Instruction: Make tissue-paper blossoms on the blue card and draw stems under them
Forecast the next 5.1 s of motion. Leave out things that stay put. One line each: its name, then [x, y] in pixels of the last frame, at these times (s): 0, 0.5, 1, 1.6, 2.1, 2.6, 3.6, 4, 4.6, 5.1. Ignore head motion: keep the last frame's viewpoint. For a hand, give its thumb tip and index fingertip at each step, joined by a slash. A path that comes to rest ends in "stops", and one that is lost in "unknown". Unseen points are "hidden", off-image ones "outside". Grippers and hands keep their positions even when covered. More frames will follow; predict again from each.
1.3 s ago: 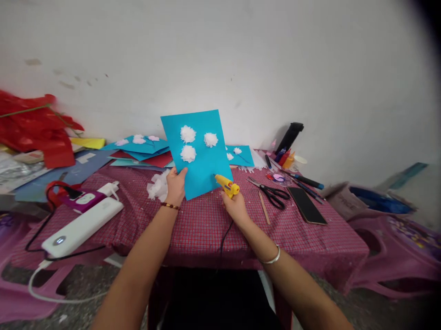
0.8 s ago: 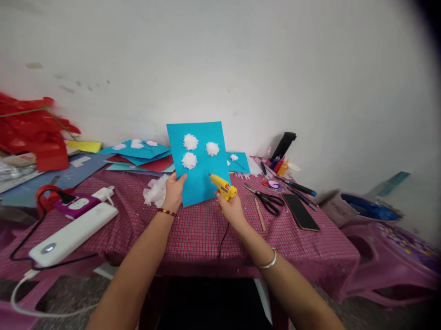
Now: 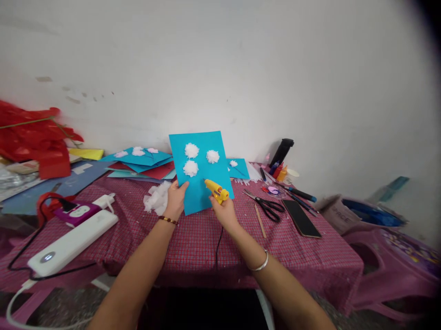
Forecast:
blue card with three white blossoms: [201, 170] [198, 169] [200, 170] [195, 169] [207, 178] stops
yellow hot glue gun: [218, 191] [223, 193] [227, 184] [230, 197] [232, 197] [230, 196] [233, 196] [230, 197] [233, 195] [233, 195]
right hand: [211, 197]/[210, 195] [217, 196]/[216, 195] [219, 189]/[220, 189] [225, 202]/[222, 203] stops

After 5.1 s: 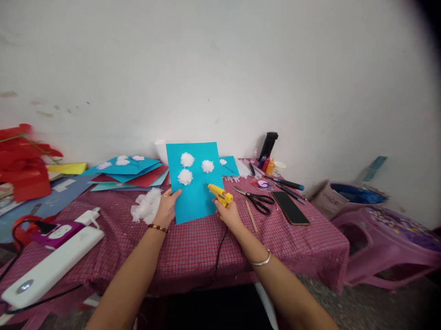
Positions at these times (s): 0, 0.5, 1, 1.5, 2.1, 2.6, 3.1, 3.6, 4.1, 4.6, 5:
blue card with three white blossoms: [196, 180] [196, 180] [196, 181] [195, 180] [196, 179] [196, 179] [194, 179] [188, 175] [184, 174] [189, 176] [194, 180]
yellow hot glue gun: [221, 194] [222, 195] [228, 192] [223, 192] [229, 190] [223, 192] [220, 195] [216, 199] [212, 202] [215, 197] [218, 193]
left hand: [183, 190]/[182, 186] [183, 190]/[182, 186] [183, 190]/[182, 186] [183, 190]/[182, 186] [184, 191]/[181, 187] [183, 191]/[181, 186] [182, 190]/[180, 186] [178, 188]/[175, 185] [175, 187]/[171, 185] [177, 188]/[175, 185] [182, 190]/[180, 186]
right hand: [214, 200]/[214, 201] [214, 200]/[213, 201] [219, 197]/[218, 196] [217, 198]/[216, 198] [222, 194]/[220, 194] [216, 198]/[216, 198] [214, 201]/[213, 201] [211, 205]/[210, 202] [208, 210]/[207, 205] unknown

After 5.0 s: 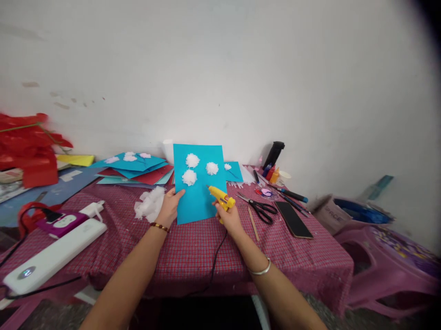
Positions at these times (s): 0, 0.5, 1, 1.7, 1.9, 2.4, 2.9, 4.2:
blue card with three white blossoms: [200, 182] [200, 183] [199, 182] [191, 177] [195, 178] [196, 178] [198, 179] [192, 173]
yellow hot glue gun: [223, 197] [214, 181] [214, 182] [219, 194] [210, 195] [223, 191] [226, 190] hidden
right hand: [216, 202]/[215, 202] [207, 187]/[207, 186] [206, 188]/[208, 188] [211, 201]/[211, 201] [203, 201]/[203, 201] [215, 197]/[215, 195] [218, 194]/[218, 194] unknown

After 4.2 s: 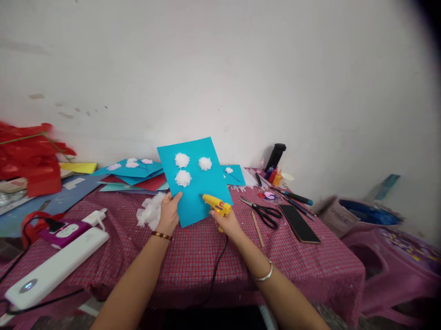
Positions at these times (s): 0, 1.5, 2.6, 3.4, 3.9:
blue card with three white blossoms: [194, 179] [200, 185] stops

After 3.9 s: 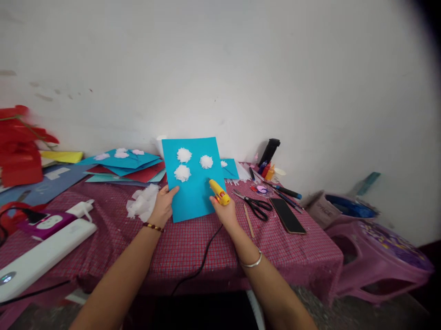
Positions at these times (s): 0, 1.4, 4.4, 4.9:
blue card with three white blossoms: [194, 177] [196, 204] [206, 194] [206, 194]
left hand: [181, 187]/[179, 182] [187, 199]/[187, 200] unknown
right hand: [211, 198]/[213, 196] [221, 206]/[221, 204] [253, 177]/[255, 176] [255, 171]/[257, 170]

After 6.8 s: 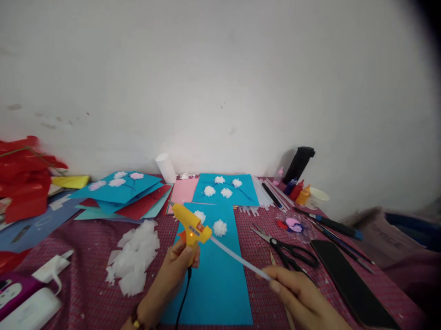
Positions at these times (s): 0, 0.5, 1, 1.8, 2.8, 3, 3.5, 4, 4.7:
yellow hot glue gun: [192, 227] [195, 228] [198, 234] [207, 256] [240, 279] stops
long translucent glue stick: [252, 267] [254, 261] [264, 255] [243, 284] [273, 295] [270, 295] stops
left hand: [192, 245]/[195, 259] [197, 244]/[201, 257] [206, 257]/[210, 252] [222, 283]/[207, 287] [266, 325]/outside [264, 323]/outside [260, 329]/outside outside outside
right hand: [270, 283]/[253, 281] [269, 273]/[255, 264] [316, 276]/[268, 252] [247, 290]/[244, 305] [274, 300]/[287, 328] [270, 299]/[286, 326] [268, 298]/[281, 325] [268, 298]/[283, 324] [265, 292]/[280, 319]

